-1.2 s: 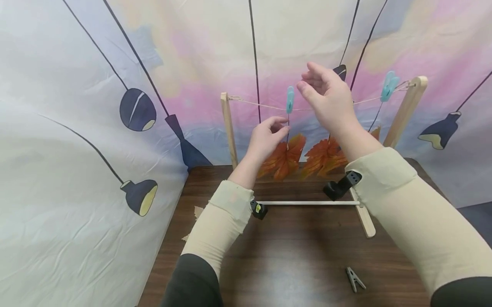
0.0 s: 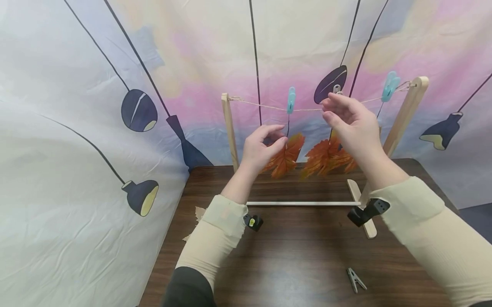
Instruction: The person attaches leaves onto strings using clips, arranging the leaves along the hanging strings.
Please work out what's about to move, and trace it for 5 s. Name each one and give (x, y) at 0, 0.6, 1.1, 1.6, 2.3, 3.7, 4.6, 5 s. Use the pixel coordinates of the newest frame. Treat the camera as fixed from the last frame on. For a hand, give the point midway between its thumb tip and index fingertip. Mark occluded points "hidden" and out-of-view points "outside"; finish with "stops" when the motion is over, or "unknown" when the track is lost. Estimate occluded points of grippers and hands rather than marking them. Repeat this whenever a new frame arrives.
gray plastic clothespin: (355, 280) (355, 280) (355, 280) (355, 280) (355, 280) (355, 280) (355, 280) (348, 273)
left hand: (279, 133) (272, 149) (264, 158) (253, 166) (242, 195) (224, 219) (222, 233) (224, 238)
right hand: (320, 104) (323, 131) (321, 154) (322, 174) (333, 197) (336, 232) (345, 261) (339, 260)

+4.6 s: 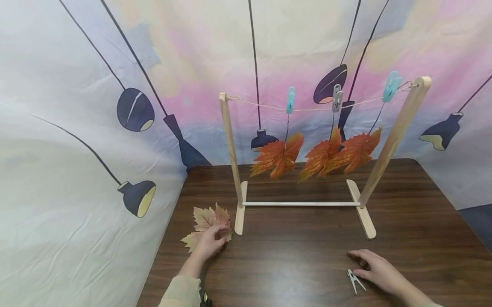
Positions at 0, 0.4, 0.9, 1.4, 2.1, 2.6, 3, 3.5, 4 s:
gray plastic clothespin: (355, 281) (348, 276) (344, 277) (347, 274) (346, 271) stops
left hand: (221, 234) (223, 239) (222, 242) (224, 242) (225, 244) (226, 243) (229, 245) stops
right hand: (344, 263) (338, 261) (333, 263) (338, 277) stops

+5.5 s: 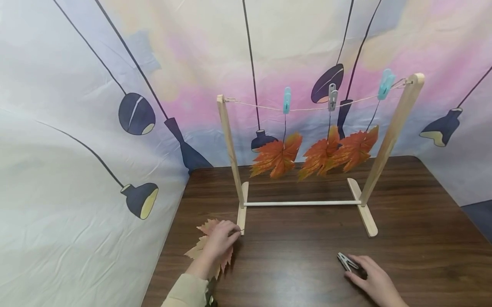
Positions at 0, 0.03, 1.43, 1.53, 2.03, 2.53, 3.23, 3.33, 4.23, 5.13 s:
orange maple leaf with a pale underside: (209, 247) (209, 247) (221, 235) (224, 234) (238, 232) (254, 223) (251, 203) (249, 203) (234, 186) (238, 166)
gray plastic clothespin: (346, 262) (347, 260) (349, 237) (348, 237) (348, 234) (345, 236) (344, 236) (345, 235) (342, 233) (341, 232)
left hand: (234, 234) (234, 233) (218, 211) (218, 210) (225, 207) (235, 194) (238, 176) (238, 175) (231, 161) (234, 139)
right hand: (342, 266) (343, 265) (345, 235) (345, 235) (347, 234) (344, 236) (344, 235) (343, 235) (341, 233) (340, 232)

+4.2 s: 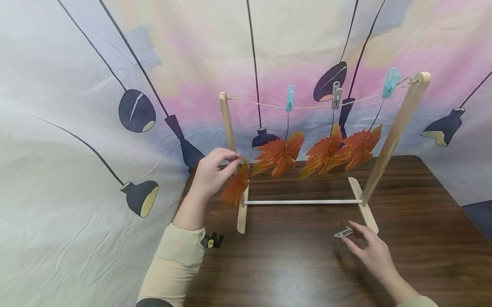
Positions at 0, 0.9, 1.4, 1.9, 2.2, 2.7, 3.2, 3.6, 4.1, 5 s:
orange maple leaf with a pale underside: (236, 185) (240, 165) (244, 164) (244, 163) (246, 161) (250, 159) (256, 158) (256, 156) (259, 155) (261, 153)
gray plastic clothespin: (344, 233) (342, 232) (341, 227) (337, 220) (333, 211) (323, 194) (320, 159) (319, 134) (300, 99) (273, 83)
left hand: (233, 160) (236, 137) (245, 134) (244, 131) (244, 129) (248, 125) (249, 119) (248, 118) (249, 115) (249, 112)
right hand: (342, 232) (341, 231) (340, 227) (334, 219) (330, 211) (322, 191) (318, 154) (318, 126) (301, 85) (268, 64)

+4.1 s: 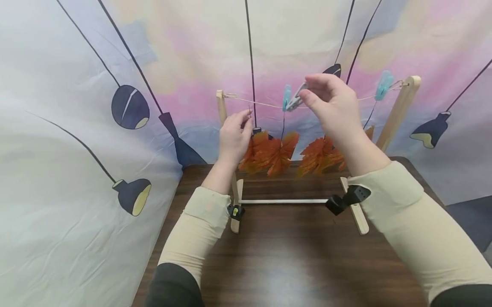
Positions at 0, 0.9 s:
gray plastic clothespin: (296, 99) (270, 83)
right hand: (297, 85) (266, 64)

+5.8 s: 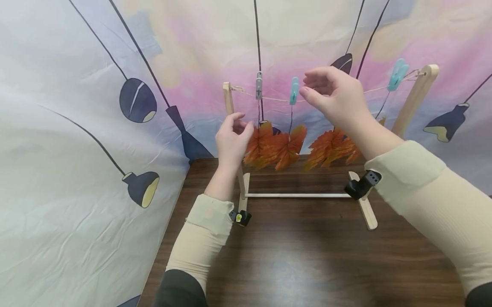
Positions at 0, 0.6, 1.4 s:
left hand: (242, 117) (243, 123) (248, 137)
right hand: (296, 82) (313, 103) (318, 133)

